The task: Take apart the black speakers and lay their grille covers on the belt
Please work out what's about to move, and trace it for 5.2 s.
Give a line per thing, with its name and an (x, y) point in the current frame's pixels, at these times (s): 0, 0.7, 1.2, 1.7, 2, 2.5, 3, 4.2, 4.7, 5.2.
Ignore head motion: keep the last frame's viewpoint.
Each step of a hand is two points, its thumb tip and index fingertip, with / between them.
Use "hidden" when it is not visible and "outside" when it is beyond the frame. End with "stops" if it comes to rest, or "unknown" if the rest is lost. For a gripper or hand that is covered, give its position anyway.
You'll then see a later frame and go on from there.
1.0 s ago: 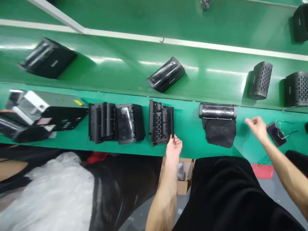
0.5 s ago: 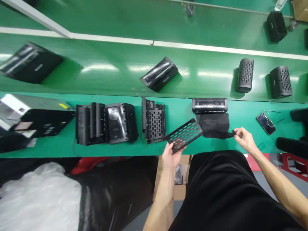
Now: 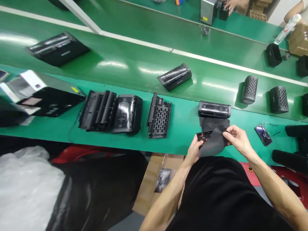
black perforated grille cover: (197, 137) (216, 139) (217, 140) (217, 140) (217, 140) (216, 139) (216, 138) (156, 134) (196, 125) hidden
black fabric sheet: (214, 143) (216, 141) (217, 140) (217, 141) (217, 140) (216, 138) (216, 137) (156, 134) (196, 125) hidden
black speaker body with logo: (175, 77) (175, 77) (175, 77) (175, 77) (175, 77) (175, 77) (175, 77) hidden (206, 111) (200, 137)
right hand: (222, 133)/(227, 137) (229, 136)/(235, 141) (229, 137)/(230, 136) (230, 139)/(230, 139) (229, 138)/(231, 139) (229, 137)/(229, 137) (230, 135)/(229, 136) unknown

